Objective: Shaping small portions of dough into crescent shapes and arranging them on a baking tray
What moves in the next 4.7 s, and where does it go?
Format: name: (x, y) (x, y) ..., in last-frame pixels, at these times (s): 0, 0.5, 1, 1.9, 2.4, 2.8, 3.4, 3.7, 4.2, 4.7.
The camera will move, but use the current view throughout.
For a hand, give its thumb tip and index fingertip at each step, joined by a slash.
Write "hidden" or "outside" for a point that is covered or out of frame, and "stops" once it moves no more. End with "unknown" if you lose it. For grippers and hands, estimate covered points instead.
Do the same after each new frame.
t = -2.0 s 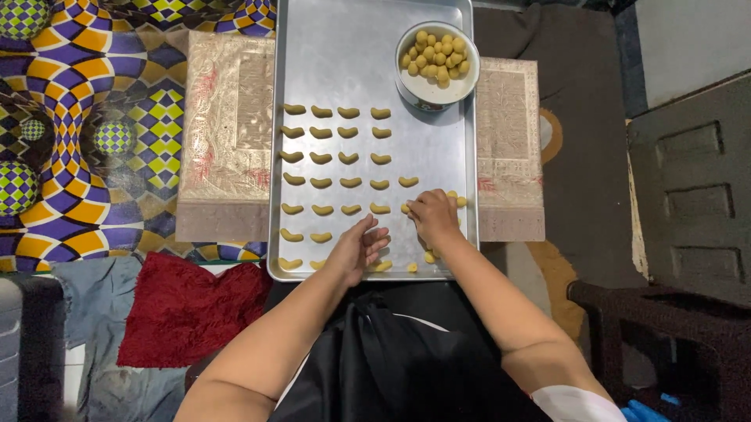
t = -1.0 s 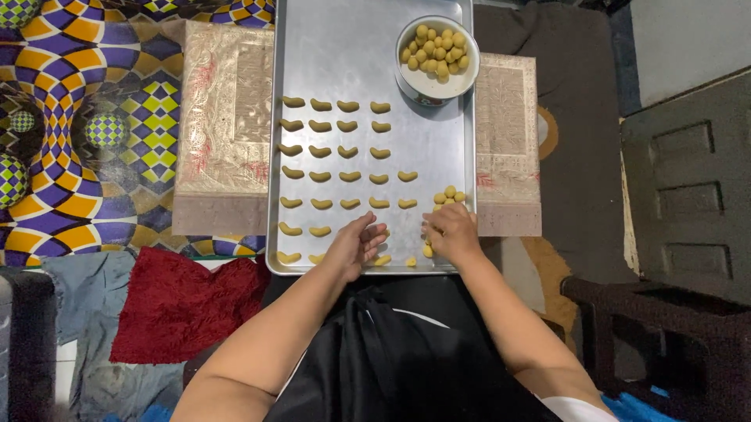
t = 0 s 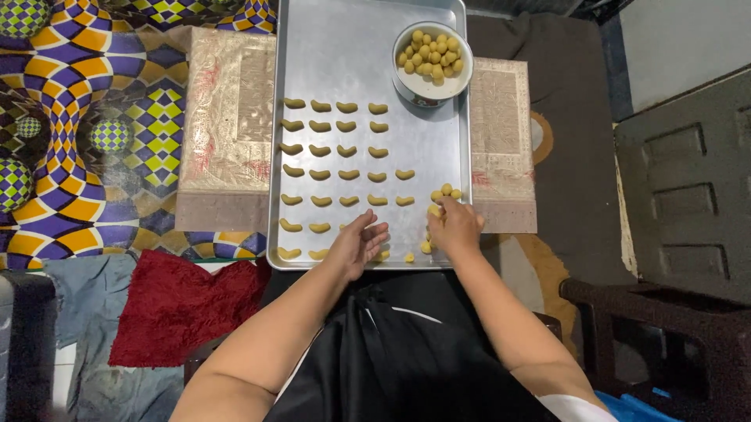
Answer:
left hand: (370, 210)/(375, 217) (353, 199)/(403, 215) (324, 203)/(372, 203) (328, 195)/(398, 200) (340, 197)/(402, 208) (337, 200)/(402, 205) (337, 195)/(386, 196) (333, 196)/(399, 197) (332, 200)/(379, 198) (331, 202)/(383, 200)
right hand: (432, 218)/(438, 205) (360, 249)/(368, 190) (346, 301)/(351, 221) (360, 251)/(384, 193) (370, 231)/(400, 177) (366, 230)/(400, 178) (342, 290)/(371, 203) (363, 240)/(397, 182) (355, 295)/(372, 206) (357, 287)/(380, 200)

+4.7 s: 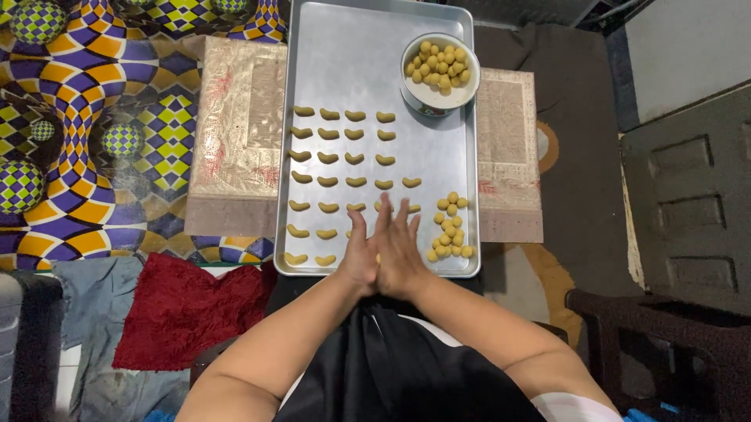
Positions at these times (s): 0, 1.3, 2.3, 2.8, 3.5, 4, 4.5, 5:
yellow dough piece: (378, 258) (380, 250) (391, 236) (401, 198) (413, 154) stops
left hand: (339, 203)/(390, 202) (362, 205)/(376, 208) (382, 215)/(396, 226) (382, 213)/(398, 228) (362, 202)/(374, 213) (369, 203)/(381, 212) stops
right hand: (363, 287)/(387, 202) (382, 257)/(379, 246) (377, 254)/(382, 258) (377, 253)/(383, 257) (414, 162)/(415, 153) (407, 164)/(407, 154) (412, 163)/(411, 154) (412, 163)/(413, 149)

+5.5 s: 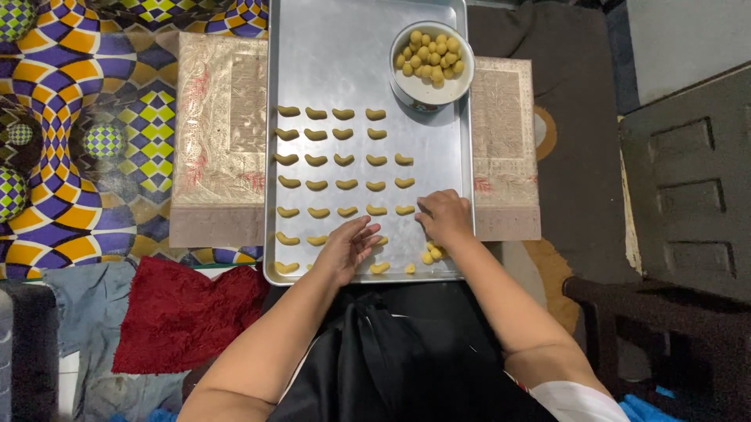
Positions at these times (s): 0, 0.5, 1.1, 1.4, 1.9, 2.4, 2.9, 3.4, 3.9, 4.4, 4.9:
yellow dough piece: hidden hidden (432, 221) (383, 250) (370, 274) hidden hidden hidden hidden hidden hidden
left hand: (365, 218)/(369, 218) (364, 224)/(364, 224) (365, 223)/(366, 224) (356, 213)/(378, 228) (319, 216)/(386, 216) (338, 222)/(405, 234) (337, 220)/(388, 220) (324, 214)/(381, 207) (339, 222)/(400, 226) (342, 212)/(388, 206) (326, 220)/(382, 223)
right hand: (418, 215)/(418, 204) (414, 215)/(416, 203) (428, 224)/(436, 219) (383, 258)/(378, 229) (358, 262)/(368, 210) (354, 246)/(378, 192) (337, 329)/(346, 235) (353, 266)/(371, 214) (365, 261)/(391, 191) (342, 295)/(358, 213) (345, 323)/(350, 245)

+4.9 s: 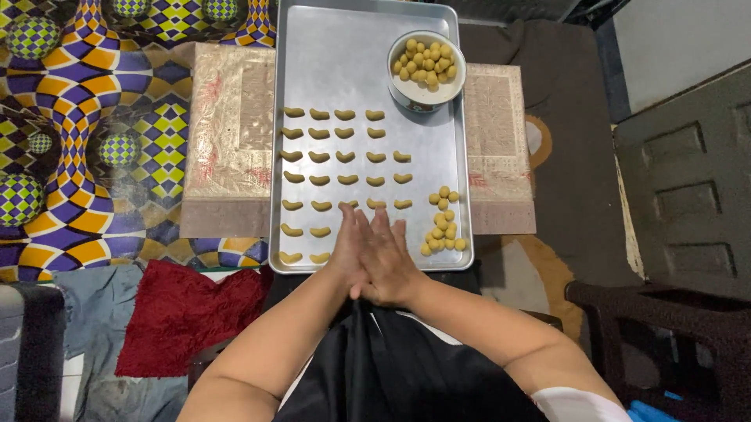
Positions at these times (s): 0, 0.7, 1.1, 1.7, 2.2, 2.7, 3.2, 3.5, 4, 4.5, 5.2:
left hand: (331, 204)/(384, 210) (329, 209)/(384, 213) (346, 219)/(381, 211) (345, 208)/(403, 218) (354, 196)/(406, 211) (321, 240)/(391, 214) (332, 207)/(391, 213) (341, 208)/(390, 212) (324, 207)/(383, 209) (345, 211)/(402, 225) (327, 202)/(381, 199)
right hand: (349, 299)/(355, 225) (341, 308)/(343, 228) (346, 305)/(350, 224) (365, 237)/(397, 188) (358, 256)/(379, 197) (350, 301)/(358, 226) (363, 264)/(371, 218) (347, 290)/(351, 220) (360, 260)/(371, 210) (363, 234)/(390, 183) (367, 254)/(371, 211)

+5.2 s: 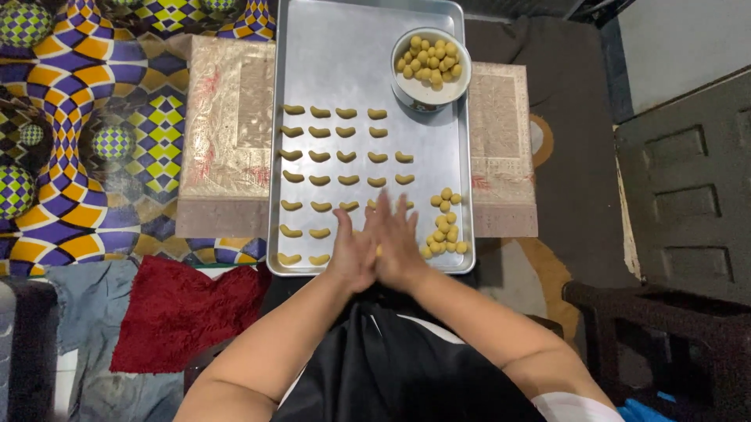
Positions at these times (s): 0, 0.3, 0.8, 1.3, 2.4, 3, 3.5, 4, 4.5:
left hand: (326, 202)/(381, 198) (327, 206)/(374, 203) (330, 198)/(384, 200) (338, 203)/(382, 202) (332, 202)/(375, 197) (331, 203)/(379, 201) (321, 206)/(375, 201) (370, 211)/(374, 214) (372, 207)/(385, 225)
right hand: (367, 253)/(370, 210) (349, 301)/(358, 223) (361, 244)/(378, 196) (367, 223)/(401, 176) (367, 216)/(401, 173) (356, 264)/(375, 195) (371, 250)/(376, 230) (371, 253)/(371, 256) (377, 255)/(378, 252)

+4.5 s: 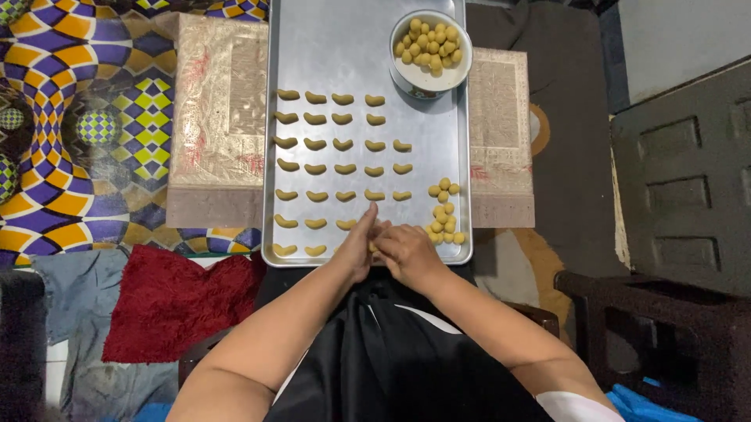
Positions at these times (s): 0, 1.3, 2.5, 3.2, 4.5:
yellow dough piece: (374, 247) (403, 225) hidden hidden hidden
left hand: (370, 202)/(382, 219) (358, 197)/(361, 203) (328, 189)/(396, 195) (325, 194)/(390, 192) (346, 197)/(397, 213)
right hand: (375, 251)/(376, 249) (427, 214)/(427, 205) (364, 235)/(370, 187) (369, 249)/(377, 198) (364, 235)/(400, 170)

